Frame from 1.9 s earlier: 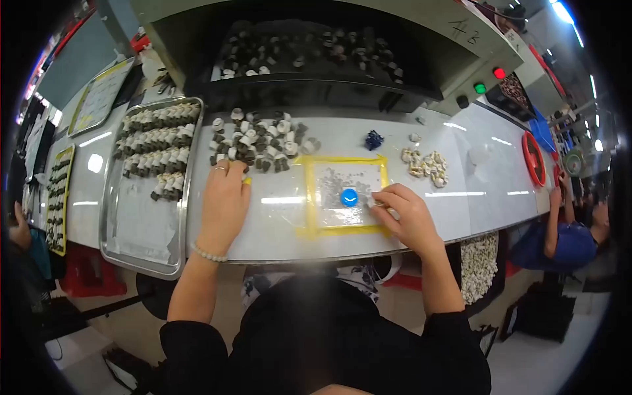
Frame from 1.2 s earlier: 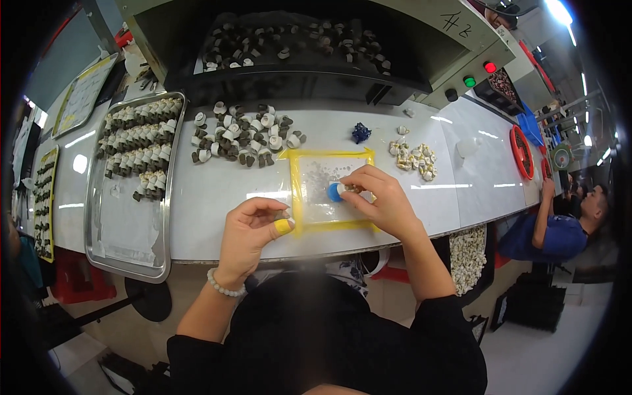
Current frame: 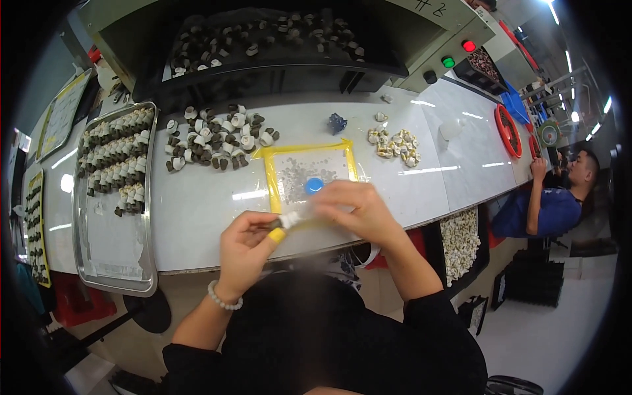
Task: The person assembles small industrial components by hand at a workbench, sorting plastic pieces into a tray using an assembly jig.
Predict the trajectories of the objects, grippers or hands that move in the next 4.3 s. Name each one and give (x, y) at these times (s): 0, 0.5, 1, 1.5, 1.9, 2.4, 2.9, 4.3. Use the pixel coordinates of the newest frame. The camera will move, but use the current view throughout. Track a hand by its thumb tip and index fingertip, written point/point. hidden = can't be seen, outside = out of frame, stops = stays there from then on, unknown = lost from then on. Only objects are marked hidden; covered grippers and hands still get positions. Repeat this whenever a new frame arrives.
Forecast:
white and dark figurine lower body: (280, 223) (207, 218) stops
white and gold figurine upper body: (293, 217) (213, 205) stops
white and dark figurine lower body: hidden hidden (238, 171) (252, 190) (283, 207) (291, 208) (293, 213) hidden
white and gold figurine upper body: hidden (376, 158) (354, 183) (344, 186) (319, 185) (317, 193) (306, 210) hidden
left hand: (280, 233)/(279, 220) (215, 220)/(203, 203) (237, 188)/(244, 172) (251, 200)/(248, 183) (282, 220)/(280, 201) (286, 217)/(282, 200) (285, 221)/(286, 206) (257, 150)/(247, 147)
right hand: (319, 216)/(313, 205) (376, 166)/(378, 152) (366, 187)/(358, 168) (351, 192)/(347, 179) (326, 191)/(320, 181) (322, 203)/(315, 183) (313, 216)/(303, 200) (344, 191)/(342, 175)

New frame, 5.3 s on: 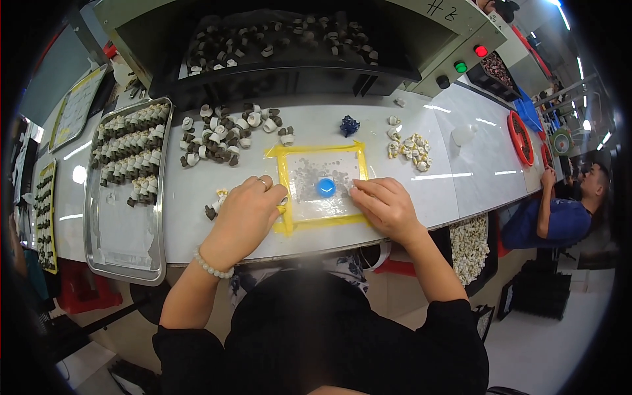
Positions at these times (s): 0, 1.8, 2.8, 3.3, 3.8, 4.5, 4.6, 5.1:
white and dark figurine lower body: (212, 210) (212, 210) (212, 210) (220, 210) (218, 215) (117, 198) stops
white and dark figurine lower body: (281, 201) (303, 213) (245, 233) (242, 228) (241, 233) hidden hidden hidden
white and gold figurine upper body: (352, 187) (316, 211) (253, 221) (251, 216) (249, 219) hidden hidden hidden
white and gold figurine upper body: hidden hidden (387, 149) (384, 155) (383, 153) (384, 157) (381, 157) (378, 161)
left hand: (274, 213)/(275, 199) (298, 222)/(298, 204) (255, 241)/(242, 227) (249, 233)/(229, 215) (245, 235)/(230, 214) (129, 197)/(117, 191) stops
right hand: (361, 202)/(357, 190) (326, 217)/(316, 200) (398, 153)/(393, 142) (396, 158)/(392, 146) (395, 160)/(391, 144) (393, 161)/(391, 147) (391, 161)/(389, 149) (389, 165)/(385, 154)

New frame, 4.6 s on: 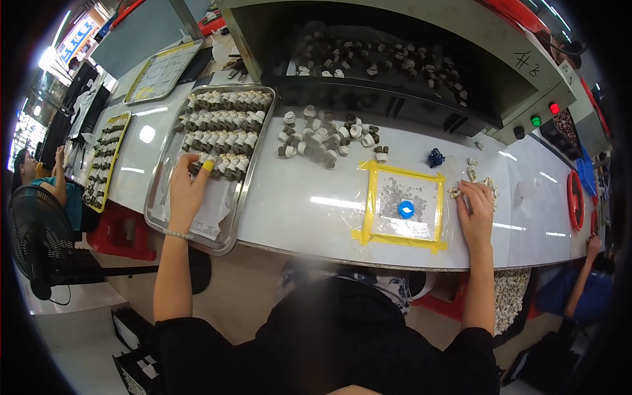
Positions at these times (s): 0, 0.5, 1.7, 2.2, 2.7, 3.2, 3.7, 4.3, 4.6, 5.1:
white and dark figurine lower body: hidden hidden hidden (323, 200) (335, 215) (363, 225) (369, 227) (373, 232) (376, 230) (379, 229)
white and gold figurine upper body: (454, 193) (450, 195) (432, 221) (434, 218) (435, 210) (420, 211) (408, 208) (414, 209) (398, 226) (389, 230)
left hand: (207, 169)/(196, 160) (206, 173)/(197, 159) (302, 196)/(326, 170) (320, 214)/(323, 192) (331, 224)/(338, 207) (357, 222)/(367, 211) (367, 238)/(373, 218) (361, 222)/(374, 228) (362, 216)/(378, 229) (368, 219)/(383, 230)
right hand: (462, 198)/(463, 186) (459, 201)/(459, 190) (440, 224)/(435, 214) (432, 223)/(437, 212) (435, 219)/(436, 203) (421, 218)/(420, 203) (412, 215)/(409, 202) (416, 217)/(413, 201) (398, 234)/(397, 216) (390, 240)/(390, 222)

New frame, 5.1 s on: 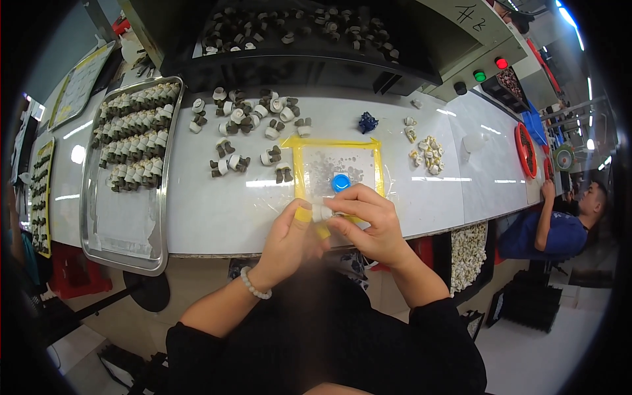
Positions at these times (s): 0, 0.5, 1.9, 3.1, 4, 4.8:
white and dark figurine lower body: (315, 212) (302, 222) (229, 212) stops
white and gold figurine upper body: (327, 211) (314, 218) (236, 197) stops
white and dark figurine lower body: hidden hidden (286, 189) (317, 204) (263, 231) (241, 221)
white and gold figurine upper body: hidden hidden (380, 187) (343, 196) (269, 218) (252, 208)
white and gold figurine upper body: hidden hidden hidden hidden (412, 136) (371, 184)
left hand: (301, 202)/(322, 211) (292, 221)/(299, 214) (282, 202)/(282, 179) (309, 215)/(310, 196) (260, 240)/(265, 228) (237, 176)/(248, 156)
right hand: (331, 221)/(326, 202) (349, 211)/(342, 192) (386, 199)/(383, 182) (347, 204)/(343, 187) (409, 147)/(412, 137) (379, 190)/(374, 179)

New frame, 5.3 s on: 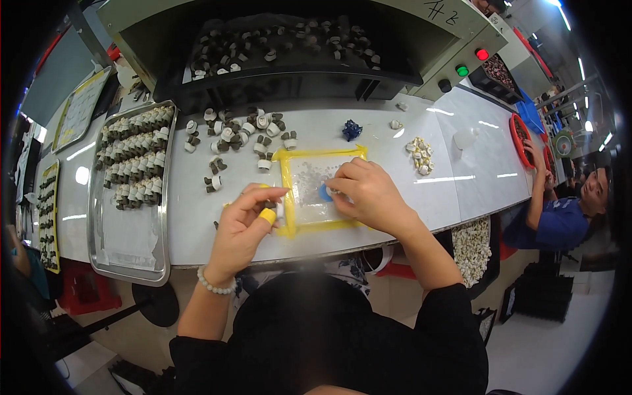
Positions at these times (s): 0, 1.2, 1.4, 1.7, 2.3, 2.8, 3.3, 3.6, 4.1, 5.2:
white and dark figurine lower body: (274, 209) (311, 225) (316, 229) (264, 241) (250, 235) stops
white and gold figurine upper body: (331, 191) (323, 221) (327, 226) (270, 231) (258, 220) stops
white and dark figurine lower body: (212, 183) (212, 183) (212, 183) (212, 183) (213, 186) (281, 225) (319, 217) (320, 218) (324, 236) (261, 240)
white and gold figurine upper body: (396, 124) (396, 124) (396, 124) (396, 125) (356, 193) (331, 192) (339, 203) (332, 215) (333, 233) hidden
left hand: (273, 215)/(283, 194) (306, 231)/(308, 216) (310, 239)/(310, 223) (267, 254)/(270, 242) (211, 196)/(212, 177) (271, 222)/(273, 207) (313, 225)/(313, 209) (312, 224)/(313, 209) (322, 242)/(320, 229) (245, 241)/(241, 218)
right hand: (340, 194)/(332, 184) (333, 226)/(323, 211) (342, 223)/(330, 210) (400, 133)/(397, 120) (367, 197)/(358, 186) (338, 195)/(332, 187) (346, 207)/(337, 192) (342, 219)/(333, 202) (345, 235)/(336, 221) (287, 236)/(272, 230)

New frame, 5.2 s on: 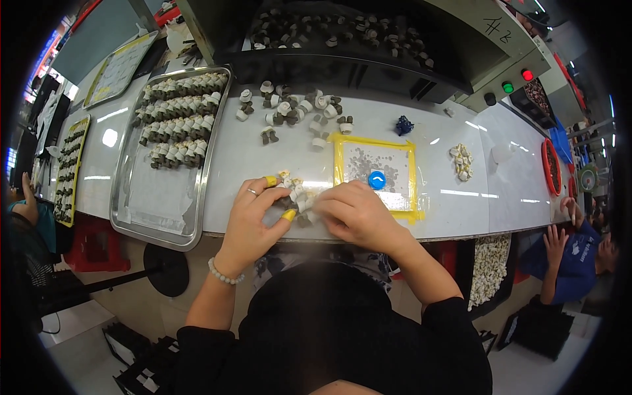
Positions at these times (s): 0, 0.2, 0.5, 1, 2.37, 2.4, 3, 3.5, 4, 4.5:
left hand: (286, 217)/(287, 194) (289, 219)/(287, 192) (304, 225)/(294, 195) (294, 220)/(287, 193) (210, 202)/(191, 182) (183, 192)/(165, 176) (145, 164)/(132, 160) (145, 165)/(136, 160) (147, 163)/(139, 156) (230, 163)/(228, 135)
right hand: (330, 218)/(318, 210) (328, 219)/(318, 210) (326, 218)/(322, 207) (318, 218)/(315, 206) (446, 206)/(448, 196) (447, 205)/(448, 196) (444, 204)/(446, 195) (445, 203)/(446, 195) (444, 203)/(445, 196) (456, 196)/(460, 186)

